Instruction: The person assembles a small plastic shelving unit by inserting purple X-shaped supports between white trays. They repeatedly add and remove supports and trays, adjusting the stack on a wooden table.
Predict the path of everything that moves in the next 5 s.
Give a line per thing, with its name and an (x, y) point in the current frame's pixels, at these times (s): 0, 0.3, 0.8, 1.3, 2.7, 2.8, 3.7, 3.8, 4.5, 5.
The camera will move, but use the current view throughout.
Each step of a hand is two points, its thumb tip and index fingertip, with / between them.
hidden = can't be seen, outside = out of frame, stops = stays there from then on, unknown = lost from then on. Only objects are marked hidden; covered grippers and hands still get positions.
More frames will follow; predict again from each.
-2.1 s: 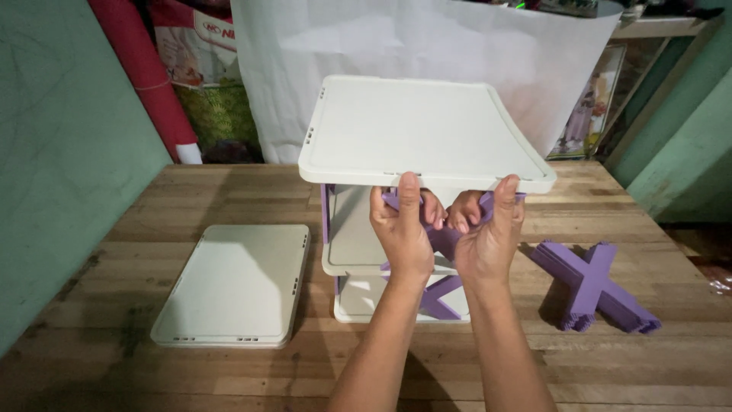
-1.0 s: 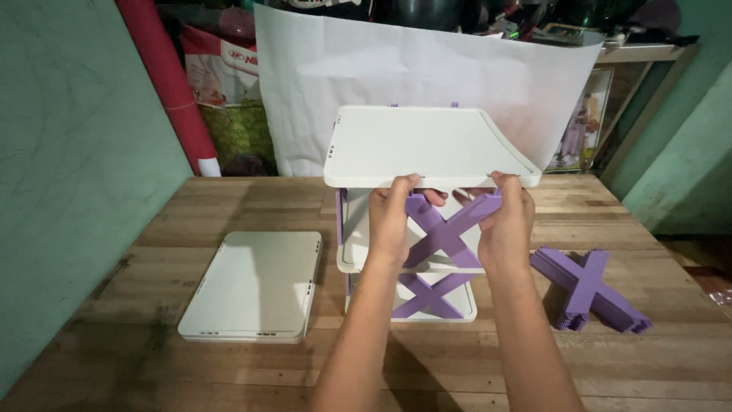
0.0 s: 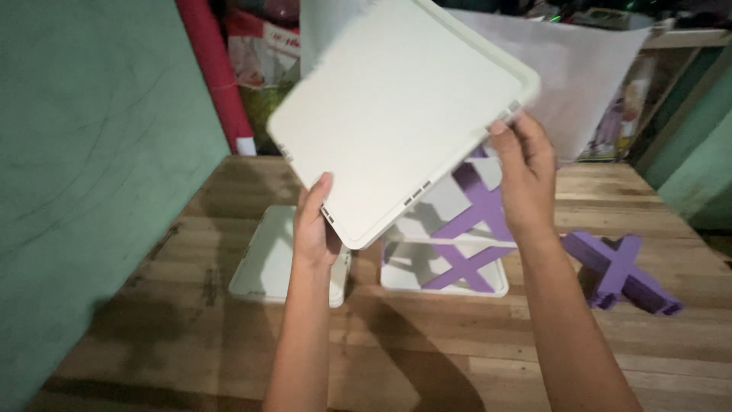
white plastic tray: (400, 114) (289, 140) (282, 208) (299, 229) (297, 248) (296, 248) (302, 249) stops
left hand: (324, 179)/(335, 160) (272, 221)/(267, 198) (239, 258)/(223, 253) (238, 267)/(233, 263) (238, 279)/(236, 274) (238, 278)/(236, 274) (261, 271)/(247, 260) (273, 270)/(261, 258) (432, 243)/(420, 222) (446, 237)/(440, 229)
right hand: (498, 132)/(497, 118) (355, 214)/(368, 174) (328, 262)/(341, 233) (339, 272)/(353, 251) (339, 278)/(347, 264) (339, 278)/(347, 263) (370, 281)/(367, 271) (386, 279)/(381, 267) (465, 253)/(469, 238) (454, 243)/(457, 236)

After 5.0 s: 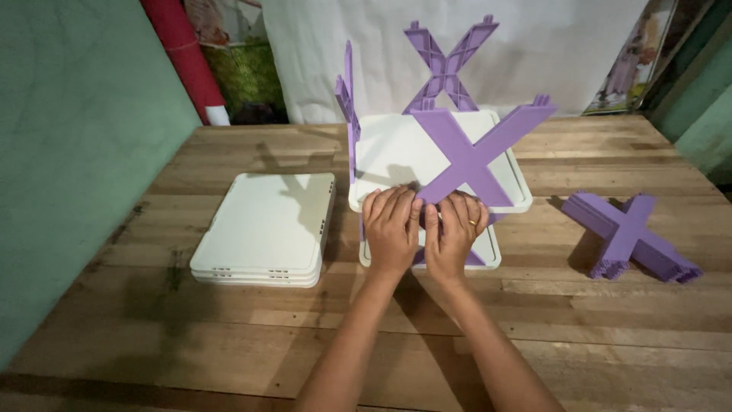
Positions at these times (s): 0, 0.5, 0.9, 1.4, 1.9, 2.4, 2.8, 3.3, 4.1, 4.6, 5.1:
purple X-shaped support: (469, 161) (473, 165) (473, 164) (472, 164) (470, 163) (470, 164) (458, 155) (486, 146) (513, 146) (656, 201) (664, 210)
left hand: (419, 201)/(413, 192) (422, 198)/(414, 191) (421, 199)/(414, 191) (458, 198)/(430, 176) (456, 192)/(425, 184) (456, 191)/(424, 184) (448, 187)/(420, 179) (444, 194)/(415, 174) (473, 200)/(442, 180) (601, 250)/(581, 219) (651, 259)/(620, 240)
right hand: (429, 206)/(433, 198) (428, 201)/(428, 204) (430, 205)/(429, 200) (470, 204)/(502, 183) (476, 199)/(502, 183) (474, 198)/(501, 182) (473, 193)/(503, 178) (484, 191)/(510, 176) (515, 197)/(553, 189) (644, 244)/(689, 241) (683, 255)/(712, 251)

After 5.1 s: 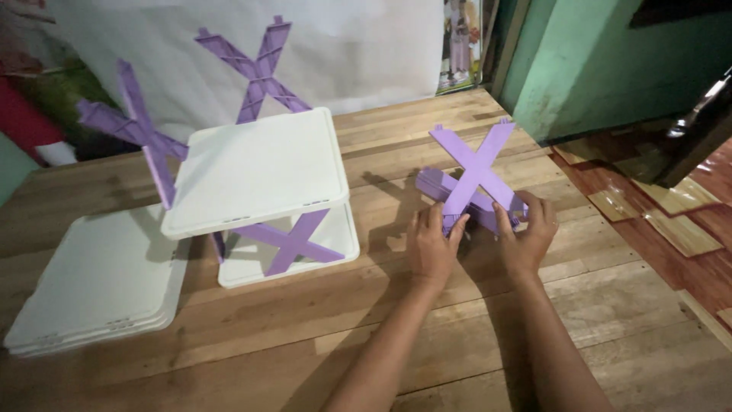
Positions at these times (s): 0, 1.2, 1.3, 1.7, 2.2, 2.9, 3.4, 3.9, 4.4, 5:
purple X-shaped support: (476, 168) (462, 187) stops
white and purple shelving unit: (261, 181) (261, 181) (261, 181) (261, 181) (261, 181) (261, 181) (263, 181) (277, 173) (287, 163) (275, 169)
left hand: (467, 217)/(441, 206) (466, 221)/(440, 219) (466, 222)/(440, 220) (466, 223)/(438, 216) (446, 222)/(427, 205) (206, 258)/(162, 238) (212, 261)/(159, 239) (269, 272)/(241, 232) (252, 255)/(214, 232) (233, 251)/(191, 234)
right hand: (496, 206)/(515, 197) (484, 211)/(502, 201) (484, 210)/(502, 200) (482, 213)/(504, 201) (478, 213)/(504, 193) (327, 256)/(334, 230) (265, 271)/(285, 235) (308, 236)/(322, 203) (229, 215)/(235, 185) (282, 211)/(272, 197)

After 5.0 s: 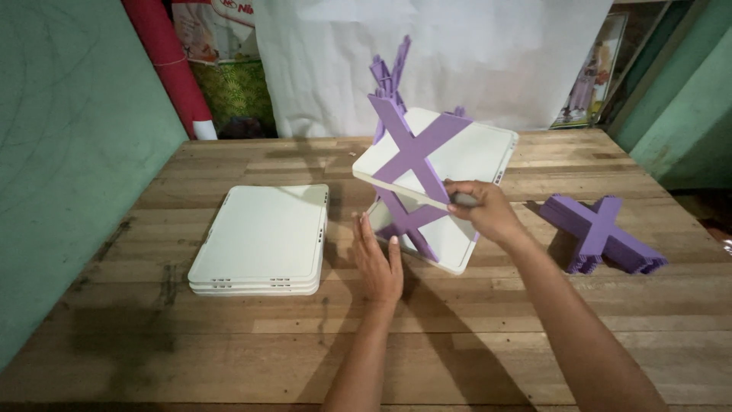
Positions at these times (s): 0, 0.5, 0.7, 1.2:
left hand: (394, 236)/(361, 213) (398, 238)/(361, 213) (405, 233)/(380, 206) (400, 194)/(394, 190)
right hand: (447, 209)/(439, 194) (475, 206)/(463, 196) (474, 205)/(463, 191) (426, 217)/(424, 201)

